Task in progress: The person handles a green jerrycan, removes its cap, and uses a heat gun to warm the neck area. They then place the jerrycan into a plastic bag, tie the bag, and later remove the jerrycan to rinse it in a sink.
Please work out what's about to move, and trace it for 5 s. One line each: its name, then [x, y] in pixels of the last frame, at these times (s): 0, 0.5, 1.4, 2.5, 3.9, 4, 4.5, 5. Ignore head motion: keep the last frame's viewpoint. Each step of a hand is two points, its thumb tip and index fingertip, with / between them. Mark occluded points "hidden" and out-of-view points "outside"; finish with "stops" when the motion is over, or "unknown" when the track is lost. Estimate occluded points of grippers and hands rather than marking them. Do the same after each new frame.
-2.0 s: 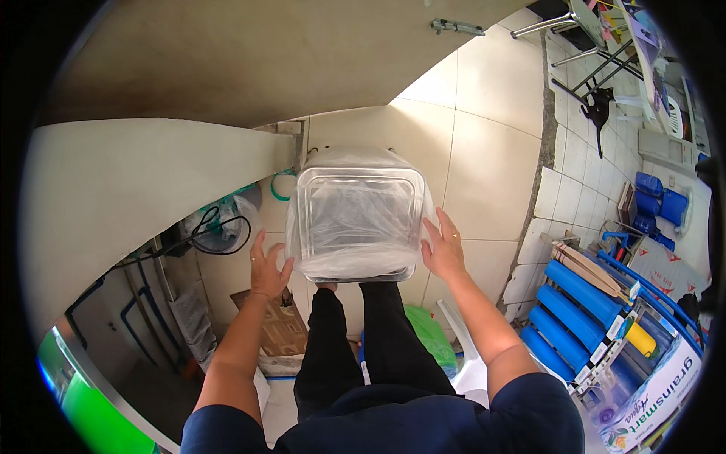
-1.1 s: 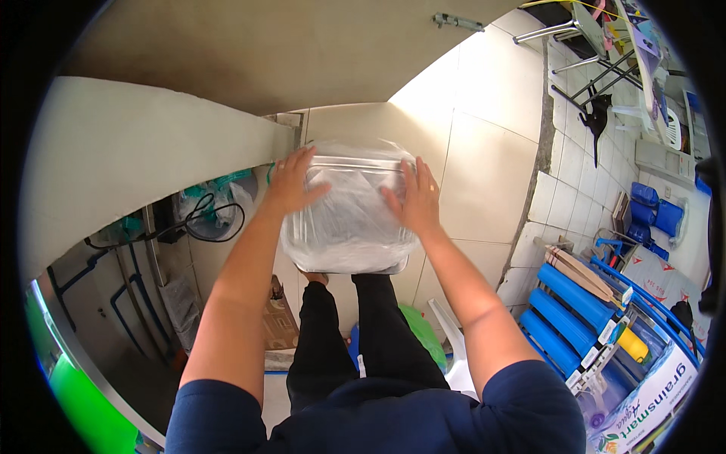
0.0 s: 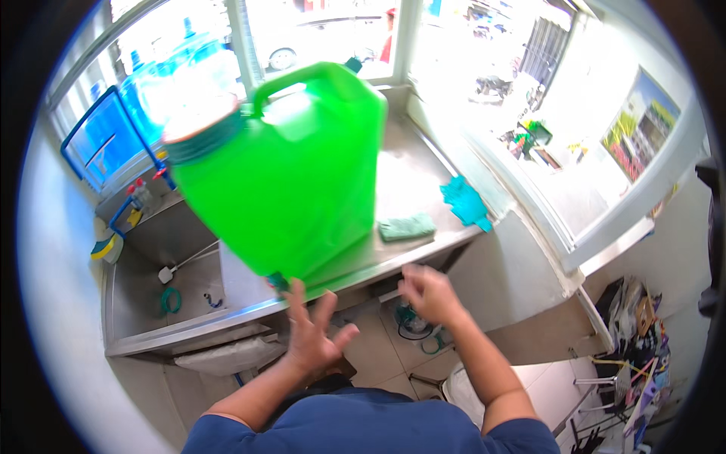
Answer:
green jerrycan with orange cap: [289, 176] [299, 181] [296, 177] [276, 193] [274, 156] [272, 152] [283, 164] [292, 189]
gray cloth: hidden hidden hidden hidden [269, 110] [276, 100] [350, 196] [417, 284]
left hand: [351, 334]/[326, 297] [282, 226]/[205, 200] [196, 159]/[220, 145] [294, 181]/[219, 100] [316, 426]/[313, 422] [316, 413]/[311, 407] [247, 288]/[240, 275] [275, 301]/[280, 308]
right hand: [406, 292]/[410, 274] [302, 98]/[306, 94] [420, 142]/[422, 142] [386, 325]/[388, 325] [285, 94]/[270, 107] [289, 107]/[279, 111] [284, 100]/[279, 112] [424, 262]/[404, 267]

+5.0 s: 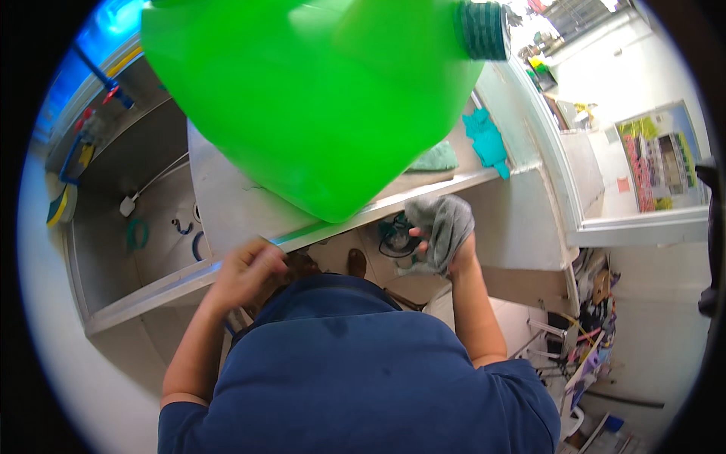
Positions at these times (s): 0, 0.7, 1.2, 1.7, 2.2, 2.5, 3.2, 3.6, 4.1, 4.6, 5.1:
green jerrycan with orange cap: [318, 91] [318, 91] [318, 91] [318, 91] [298, 78] [291, 73] [309, 187] [513, 287] [510, 338] [495, 336] [470, 329]
gray cloth: [440, 233] [375, 248] [359, 232] [363, 227] hidden hidden hidden hidden hidden hidden hidden
left hand: [276, 251]/[280, 256] [296, 308]/[294, 308] [293, 322]/[289, 323] [305, 313]/[299, 308] [254, 194]/[272, 196] [238, 178]/[274, 173] [234, 193]/[266, 176] [337, 235]/[363, 230] [461, 300]/[473, 310] [452, 309]/[457, 315] [428, 283]/[423, 284]
right hand: [448, 206]/[423, 207] [393, 233]/[377, 240] [361, 212]/[364, 206] [352, 258]/[356, 249] outside [270, 3]/[303, 3] [484, 270]/[489, 252] [536, 369]/[540, 353] [545, 374]/[547, 362] [514, 364]/[515, 356] [531, 348]/[531, 343]

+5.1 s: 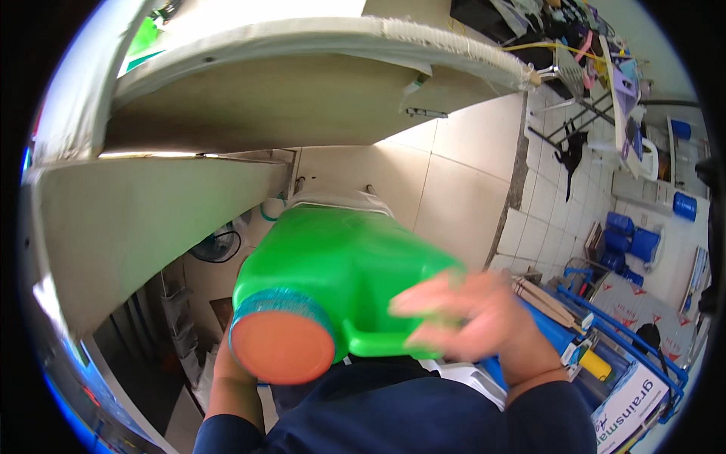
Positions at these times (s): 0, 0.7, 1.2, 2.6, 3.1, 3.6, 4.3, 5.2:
green jerrycan with orange cap: [340, 284] [348, 295] [348, 295] [349, 283] [349, 299] [403, 375] stops
clear plastic bag: [338, 202] [331, 231] [332, 235] [355, 150] [316, 168] [297, 186] [310, 161] [299, 183]
left hand: [270, 250]/[277, 247] [255, 234]/[254, 227] [235, 272]/[231, 254] [401, 346]/[387, 292] [404, 335]/[380, 284] [404, 293]/[381, 278] [308, 262]/[335, 243] [259, 319]/[327, 245]
right hand: [421, 327]/[422, 301] [408, 236]/[413, 236] [433, 262]/[436, 255] [413, 227]/[411, 199] [365, 270]/[356, 250] [357, 207]/[356, 200] [454, 96]/[431, 101] [338, 275]/[328, 272]

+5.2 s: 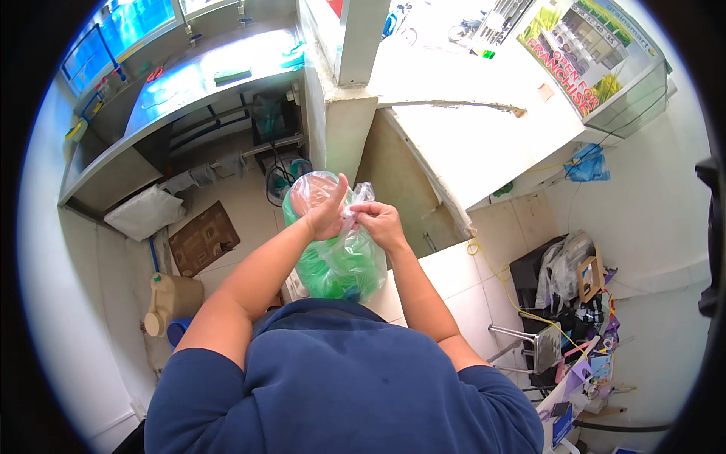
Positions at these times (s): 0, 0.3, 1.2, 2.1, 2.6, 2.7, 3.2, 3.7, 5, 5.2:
green jerrycan with orange cap: [335, 244] [335, 244] [335, 244] [335, 244] [335, 244] [335, 244] [335, 244] [335, 244] [317, 231] [319, 243]
clear plastic bag: [340, 233] [339, 232] [334, 237] [334, 234] [335, 234] [334, 234] [333, 236] [334, 238] [324, 241] [326, 247]
left hand: [340, 178]/[366, 204] [356, 207]/[360, 212] [322, 251]/[305, 245] [345, 233]/[345, 234] [357, 237]/[344, 238] [353, 226]/[344, 233] [345, 233]/[343, 210] [342, 232]/[340, 225] [248, 234]/[249, 231] [257, 243]/[257, 240]
right hand: [353, 215]/[352, 212] [356, 220]/[359, 213] [365, 231]/[365, 232] [355, 225]/[356, 225] [356, 223]/[357, 218] [353, 224]/[356, 221] [349, 225]/[350, 225] [350, 235]/[348, 241] [330, 252]/[341, 257] [337, 274]/[351, 274]

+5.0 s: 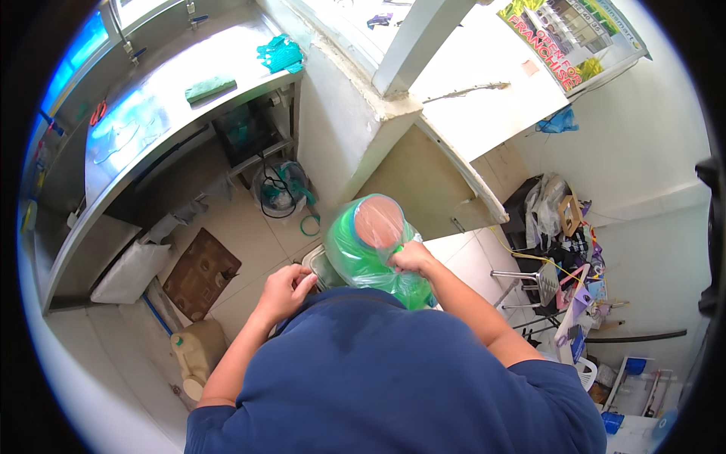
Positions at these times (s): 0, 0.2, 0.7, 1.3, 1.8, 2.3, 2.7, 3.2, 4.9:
green jerrycan with orange cap: [374, 250] [380, 259] [444, 329] [415, 352] [421, 350] hidden hidden hidden hidden
clear plastic bag: [373, 253] [376, 258] [444, 326] [414, 350] [420, 349] hidden hidden hidden hidden
green jerrycan with blue cap: [356, 375] [356, 375] [356, 375] [356, 375] [356, 375] [268, 400] [279, 386] [276, 393] hidden
clear plastic bag: [273, 373] [273, 373] [273, 373] [273, 373] [273, 373] [273, 388] [294, 377] [295, 387] [65, 116]
left hand: [314, 279]/[309, 274] [312, 279]/[307, 275] [310, 344]/[300, 342] outside [237, 425]/[224, 438] [272, 417]/[261, 418] [288, 395]/[277, 395] [281, 405]/[278, 409] unknown
right hand: [385, 264]/[392, 264] [399, 281]/[406, 276] [451, 350]/[456, 342] [418, 363]/[418, 361] [422, 361]/[426, 354] [445, 310]/[446, 301] [360, 268]/[360, 261] [263, 260]/[264, 254] unknown

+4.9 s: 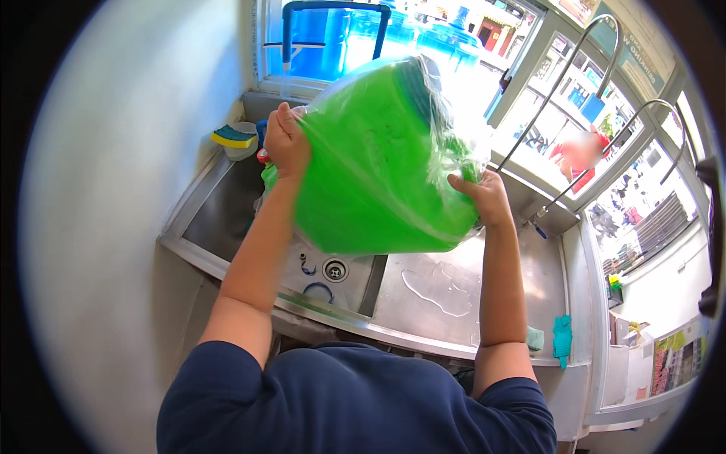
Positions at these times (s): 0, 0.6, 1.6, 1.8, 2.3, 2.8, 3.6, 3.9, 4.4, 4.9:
green jerrycan with blue cap: [374, 165] [374, 207] [328, 239] stops
clear plastic bag: [391, 148] [403, 203] [405, 239] [411, 203] [368, 225] [377, 229] [352, 231] [356, 238] [351, 234] [292, 294]
left hand: [284, 106]/[293, 115] [293, 237]/[285, 208] [327, 129]/[354, 143] [336, 126]/[369, 80] [349, 202]/[358, 193] [343, 208]/[351, 198] [325, 222]/[333, 209] [329, 222]/[334, 219] [323, 212]/[334, 214] [252, 250]/[268, 247]
right hand: [449, 176]/[451, 172] [435, 226]/[438, 222] [368, 221]/[360, 219] [396, 194]/[387, 190] [352, 241]/[379, 222] [384, 221]/[393, 215] [339, 225]/[343, 225] [357, 236]/[347, 239] [355, 226]/[346, 223] [328, 257]/[328, 259]

